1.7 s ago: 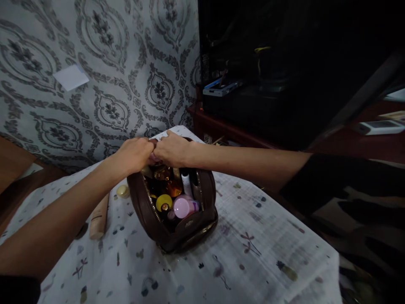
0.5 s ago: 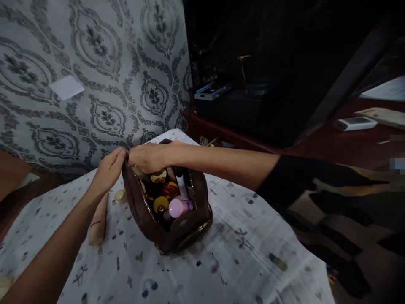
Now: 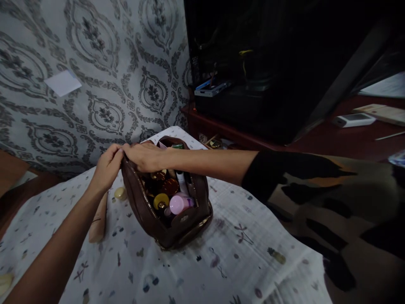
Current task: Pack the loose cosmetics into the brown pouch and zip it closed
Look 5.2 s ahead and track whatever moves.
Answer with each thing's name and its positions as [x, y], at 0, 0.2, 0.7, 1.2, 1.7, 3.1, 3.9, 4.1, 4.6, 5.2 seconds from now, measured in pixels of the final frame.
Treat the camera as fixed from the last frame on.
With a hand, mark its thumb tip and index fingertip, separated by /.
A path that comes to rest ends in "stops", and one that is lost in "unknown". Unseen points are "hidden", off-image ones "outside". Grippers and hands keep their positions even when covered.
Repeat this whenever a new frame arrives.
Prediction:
left hand: [124, 149]/[124, 155] [125, 149]/[125, 155] [127, 148]/[128, 153] [135, 149]/[134, 152] [134, 148]/[137, 152] [130, 152]/[138, 151] [126, 200]/[131, 201] [127, 193]/[128, 183] [130, 200]/[130, 183] [131, 195]/[128, 184]
right hand: [139, 163]/[127, 154] [138, 161]/[128, 151] [137, 163]/[127, 151] [147, 158]/[148, 154] [151, 158]/[147, 153] [149, 169]/[147, 171] outside outside [134, 302]/[145, 296] [137, 303]/[147, 297]

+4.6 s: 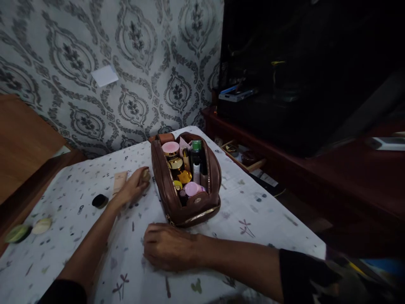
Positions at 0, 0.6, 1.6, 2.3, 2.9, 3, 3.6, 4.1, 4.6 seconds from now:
small pale yellow jar: [146, 176] [145, 174] [171, 152] [176, 155] [178, 154] [177, 155] [176, 158] stops
left hand: [147, 182]/[149, 169] [148, 179]/[146, 169] [173, 155]/[172, 146] [175, 160]/[176, 154] [174, 157]/[171, 158] [174, 155]/[169, 157] [114, 170]/[114, 166] [113, 188]/[110, 184] [108, 184]/[104, 179]
right hand: [145, 259]/[153, 258] [147, 261]/[154, 260] [151, 260]/[156, 259] [152, 260]/[157, 259] [153, 259]/[158, 258] [153, 259]/[158, 259] [150, 258]/[155, 259] [147, 255]/[153, 263] [144, 253]/[146, 264]

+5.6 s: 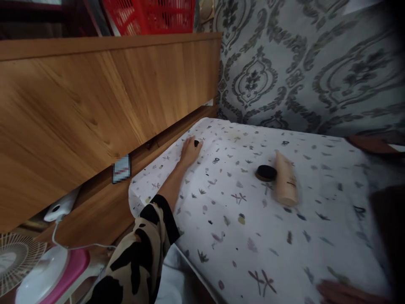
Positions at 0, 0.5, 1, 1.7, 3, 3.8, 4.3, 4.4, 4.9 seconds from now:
small pale yellow jar: hidden hidden hidden hidden [244, 189] [315, 256] [350, 246] outside hidden
small green-lidded jar: [196, 143] [207, 149] [219, 156] [221, 151] stops
left hand: [202, 142]/[199, 136] [216, 156]/[225, 153] [220, 152]/[223, 149] [223, 155]/[218, 143] [239, 198]/[235, 173] [294, 250]/[284, 223] [324, 243]/[314, 218] [369, 248]/[337, 213] unknown

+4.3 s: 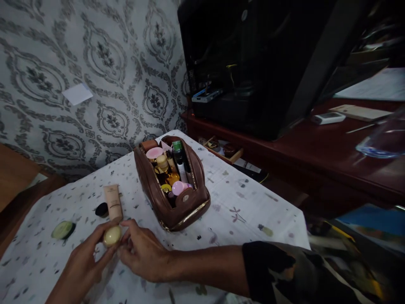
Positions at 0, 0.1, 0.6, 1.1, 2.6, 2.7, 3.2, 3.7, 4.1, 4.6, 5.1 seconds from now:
small pale yellow jar: [112, 236] [107, 226] [151, 156] [170, 167] [170, 171] stops
small black-lidded jar: [102, 210] [102, 210] [102, 210] [102, 210] [102, 210] [102, 210] [102, 210] [102, 210] [100, 216] [100, 241] [104, 254]
left hand: [116, 240]/[116, 224] [114, 230]/[110, 218] [158, 161]/[153, 150] [170, 173]/[167, 170] [165, 174]/[152, 183] [162, 174]/[147, 184] [160, 166]/[163, 174] [95, 183]/[100, 180] [103, 210]/[97, 204] [91, 219]/[93, 221] [106, 251]/[107, 239]
right hand: [118, 257]/[117, 226] [119, 257]/[117, 225] [120, 263]/[111, 258] [119, 272]/[112, 268] [118, 280]/[115, 275] [119, 281]/[117, 277] [123, 288]/[122, 283] [124, 275]/[122, 283] [123, 274]/[121, 282] [124, 275]/[119, 282] [121, 280]/[119, 280]

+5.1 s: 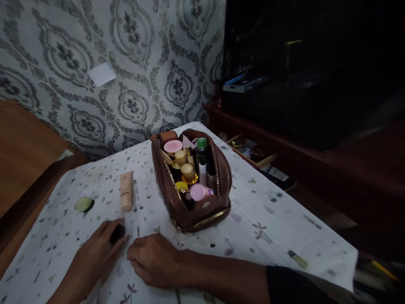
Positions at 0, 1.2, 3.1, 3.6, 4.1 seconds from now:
small black-lidded jar: [117, 234] [133, 231] [131, 189] [139, 198] [136, 196]
left hand: [119, 234]/[121, 222] [122, 238]/[137, 222] [138, 196]/[136, 180] [145, 202]/[144, 193] [142, 202]/[141, 191]
right hand: [131, 264]/[129, 263] [129, 267]/[130, 263] [155, 157]/[146, 158] [168, 156]/[165, 158] [163, 154]/[160, 151]

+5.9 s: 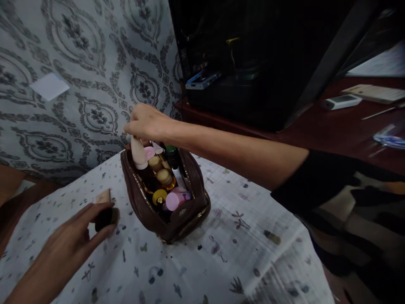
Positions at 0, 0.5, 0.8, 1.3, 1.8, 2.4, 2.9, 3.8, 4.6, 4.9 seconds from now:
small black-lidded jar: [106, 219] [111, 152] [114, 154] [111, 171] [108, 172] [107, 174] [107, 175] [113, 164] [107, 168] [110, 171]
cream tube with white cap: [138, 152] [132, 147] [120, 132] [144, 131] [131, 153] [127, 159] [129, 163] [130, 165] [123, 149] [120, 154]
left hand: [111, 222]/[111, 204] [136, 147]/[129, 142] [133, 136]/[125, 136] [135, 163]/[131, 173] [129, 163]/[125, 175] [128, 165]/[127, 173] [127, 167]/[128, 172] [129, 163]/[124, 171] [130, 165]/[128, 151] [137, 161]/[127, 156]
right hand: [130, 128]/[132, 134] [113, 116]/[123, 130] [109, 128]/[117, 120] [146, 132]/[143, 124] [130, 158]/[124, 146] [136, 167]/[128, 166] [134, 171]/[127, 162] [137, 169]/[130, 163] [121, 151]/[127, 146] [136, 172]/[139, 161]

